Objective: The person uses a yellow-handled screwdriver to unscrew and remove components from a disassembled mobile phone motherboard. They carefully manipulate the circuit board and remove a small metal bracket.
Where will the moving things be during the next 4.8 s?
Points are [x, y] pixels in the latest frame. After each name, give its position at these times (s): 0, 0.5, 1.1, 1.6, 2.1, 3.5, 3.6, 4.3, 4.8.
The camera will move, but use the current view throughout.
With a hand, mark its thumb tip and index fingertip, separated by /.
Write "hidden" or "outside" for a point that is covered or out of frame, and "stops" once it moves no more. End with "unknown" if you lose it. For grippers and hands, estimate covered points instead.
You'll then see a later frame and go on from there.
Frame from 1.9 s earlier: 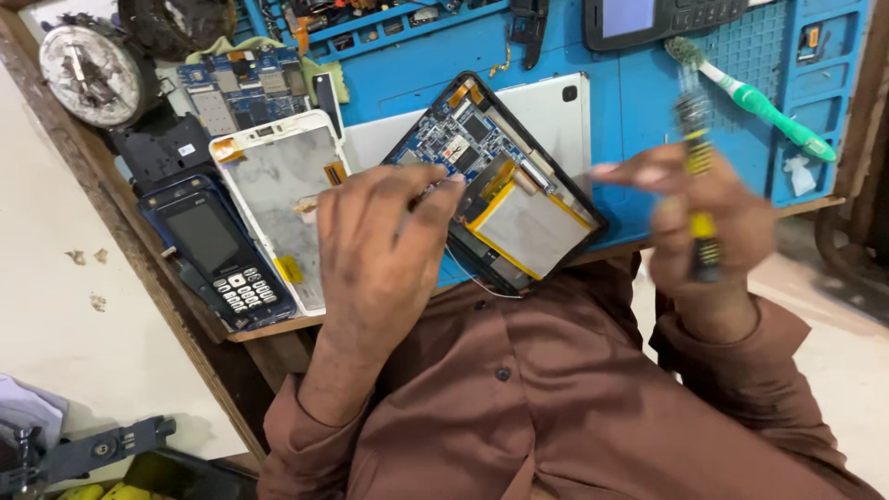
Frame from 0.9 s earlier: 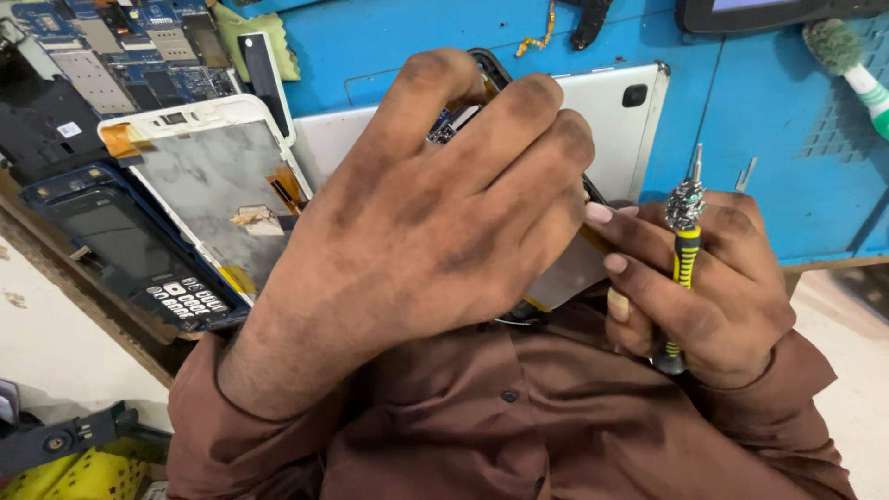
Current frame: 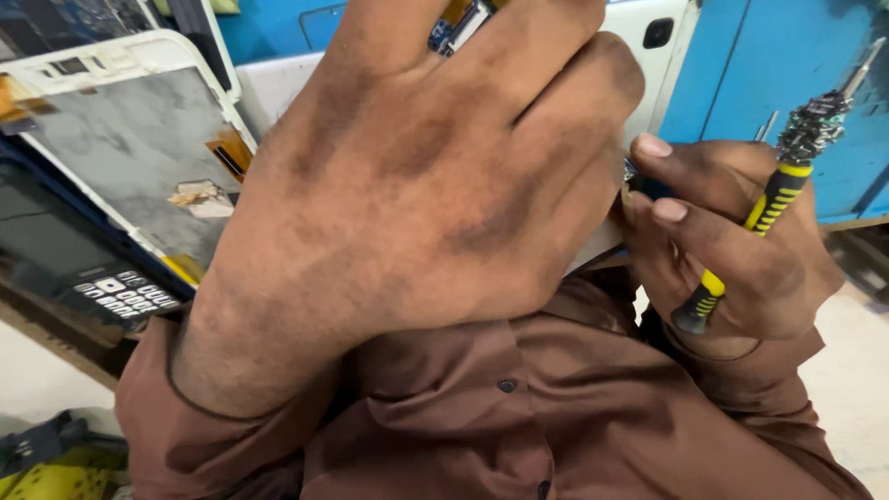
yellow and black screwdriver: [778, 194] [768, 197] [750, 182] [741, 190] [731, 195] [462, 437] [464, 478] [489, 332] [486, 339]
opened black phone with blue motherboard and battery: [493, 139] [492, 126] [503, 136] [506, 138] [521, 167] [419, 352] [407, 362] [438, 296] [436, 294]
left hand: [542, 138]/[539, 142] [539, 167]/[539, 171] [525, 183]/[524, 184] [536, 195]/[555, 183] [562, 219]/[564, 207] [351, 277]/[301, 267] [344, 275]/[300, 273] [336, 266]/[283, 275] [341, 256]/[284, 268]
right hand: [637, 191]/[683, 201] [644, 190]/[669, 199] [627, 175]/[656, 183] [623, 178]/[664, 190] [636, 197]/[664, 201] [430, 491]/[414, 372] outside/[408, 344] [456, 300]/[441, 294] [445, 308]/[438, 303]

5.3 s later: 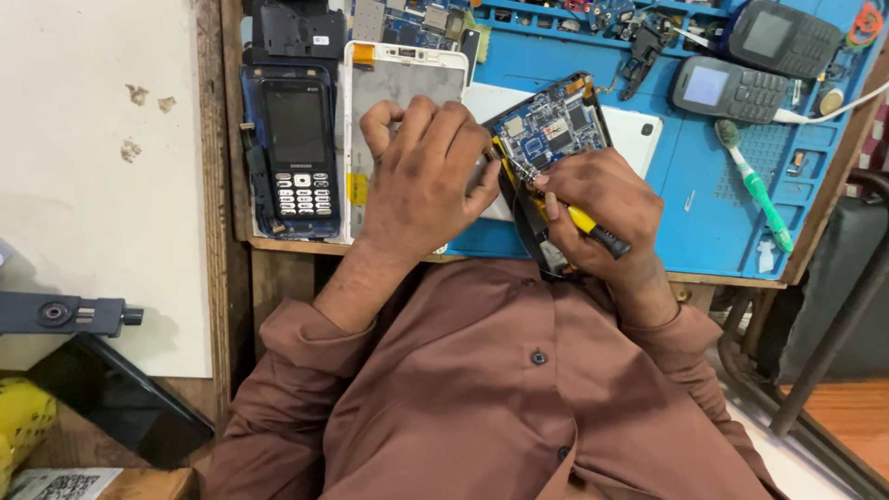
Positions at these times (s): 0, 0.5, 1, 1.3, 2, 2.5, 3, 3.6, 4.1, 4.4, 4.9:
yellow and black screwdriver: [568, 208] [553, 223] [549, 218] [553, 219] [551, 222] [554, 219] [563, 217] [568, 214] stops

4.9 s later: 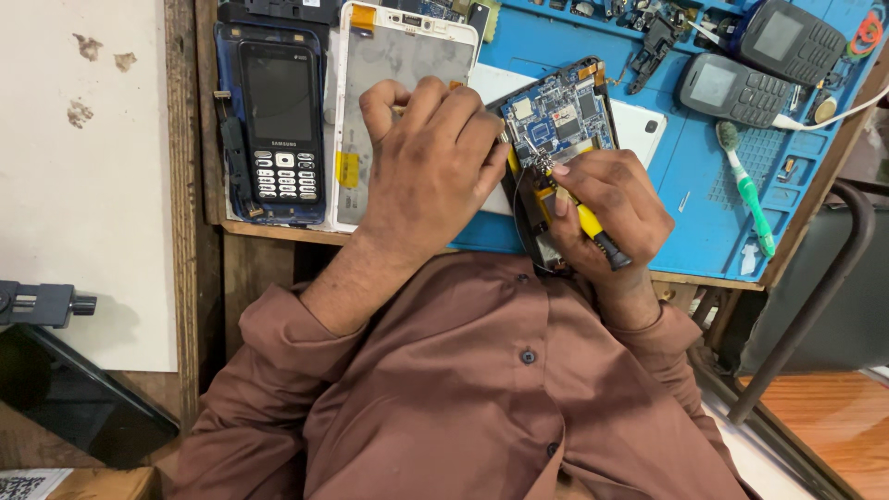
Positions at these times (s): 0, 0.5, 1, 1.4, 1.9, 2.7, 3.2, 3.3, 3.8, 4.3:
yellow and black screwdriver: [579, 208] [585, 195] [586, 158] [579, 154] [582, 154] [583, 156] [580, 157] [580, 157] [576, 161] [572, 168]
right hand: [559, 186]/[564, 171] [553, 200]/[578, 157] [538, 177]/[555, 129] [527, 174]/[547, 134] [529, 174]/[549, 137] [530, 177]/[549, 141] [528, 176]/[548, 141] [527, 177]/[548, 142] [533, 182]/[544, 144] [539, 178]/[539, 158]

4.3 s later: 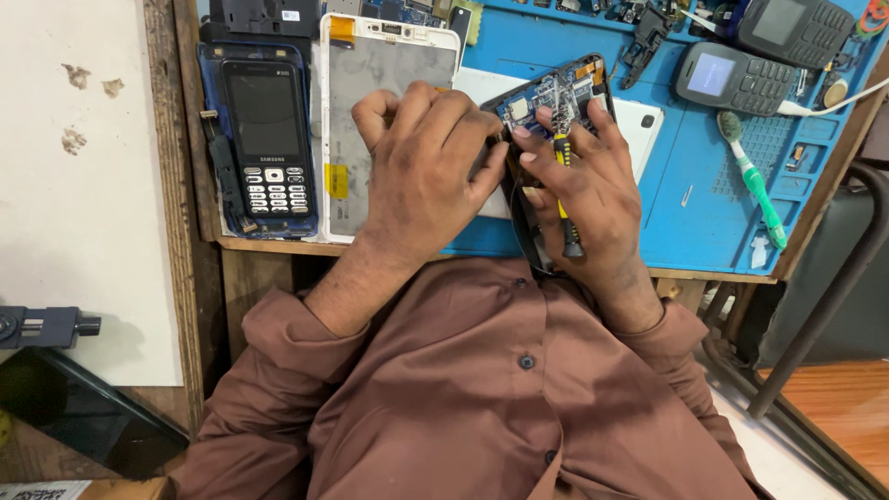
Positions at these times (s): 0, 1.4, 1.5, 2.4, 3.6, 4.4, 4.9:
yellow and black screwdriver: [564, 167] [573, 171] [568, 171] [544, 176] [590, 172] stops
opened black phone with blue motherboard and battery: [565, 162] [566, 163] [566, 162] [566, 164] [577, 171] [582, 164] [583, 165]
left hand: [505, 142]/[489, 129] [506, 142]/[496, 128] [506, 143]/[496, 129] [491, 138]/[502, 116] [487, 154]/[500, 130] [503, 152]/[515, 136] [504, 154]/[515, 139]
right hand: [531, 178]/[529, 158] [555, 178]/[537, 158] [551, 179]/[532, 161] [527, 193]/[519, 176] [563, 180]/[562, 158] stops

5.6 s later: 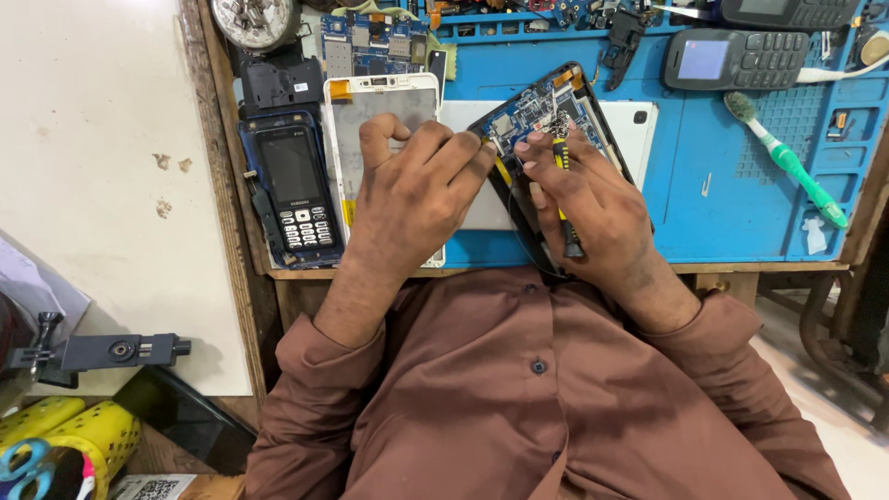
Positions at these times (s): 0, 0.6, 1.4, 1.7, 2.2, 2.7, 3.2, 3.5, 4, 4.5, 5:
left hand: [479, 162]/[486, 153] [479, 177]/[490, 161] [483, 173]/[494, 162] [479, 171]/[476, 151] [471, 168]/[483, 146] [477, 170]/[486, 149] [480, 169]/[488, 155] [496, 175]/[478, 145] [490, 169]/[473, 146] stops

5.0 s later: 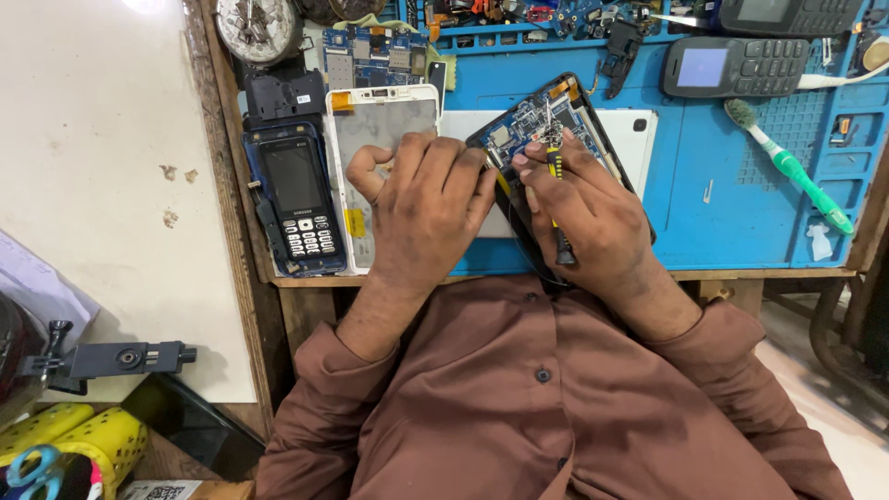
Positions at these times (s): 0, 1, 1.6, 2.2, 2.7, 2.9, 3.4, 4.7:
yellow and black screwdriver: [556, 176] [772, 167] [734, 184] [716, 175] [693, 178] [688, 179] [687, 181] [682, 173]
opened black phone with blue motherboard and battery: [558, 181] [566, 184] [594, 193] [588, 197] [590, 195] [590, 192] [587, 188] [574, 182]
left hand: [492, 171]/[477, 160] [518, 193]/[497, 124] [558, 184]/[557, 100] [554, 193]/[554, 120] [562, 183]/[562, 121] [558, 181]/[560, 126] [557, 180]/[563, 126] [591, 277]/[600, 233]
right hand: [541, 186]/[531, 173] [751, 185]/[734, 161] [709, 184]/[702, 173] [691, 175]/[682, 168] [667, 179]/[661, 171] [650, 184]/[659, 170] [633, 192]/[654, 177] [611, 195]/[654, 182]

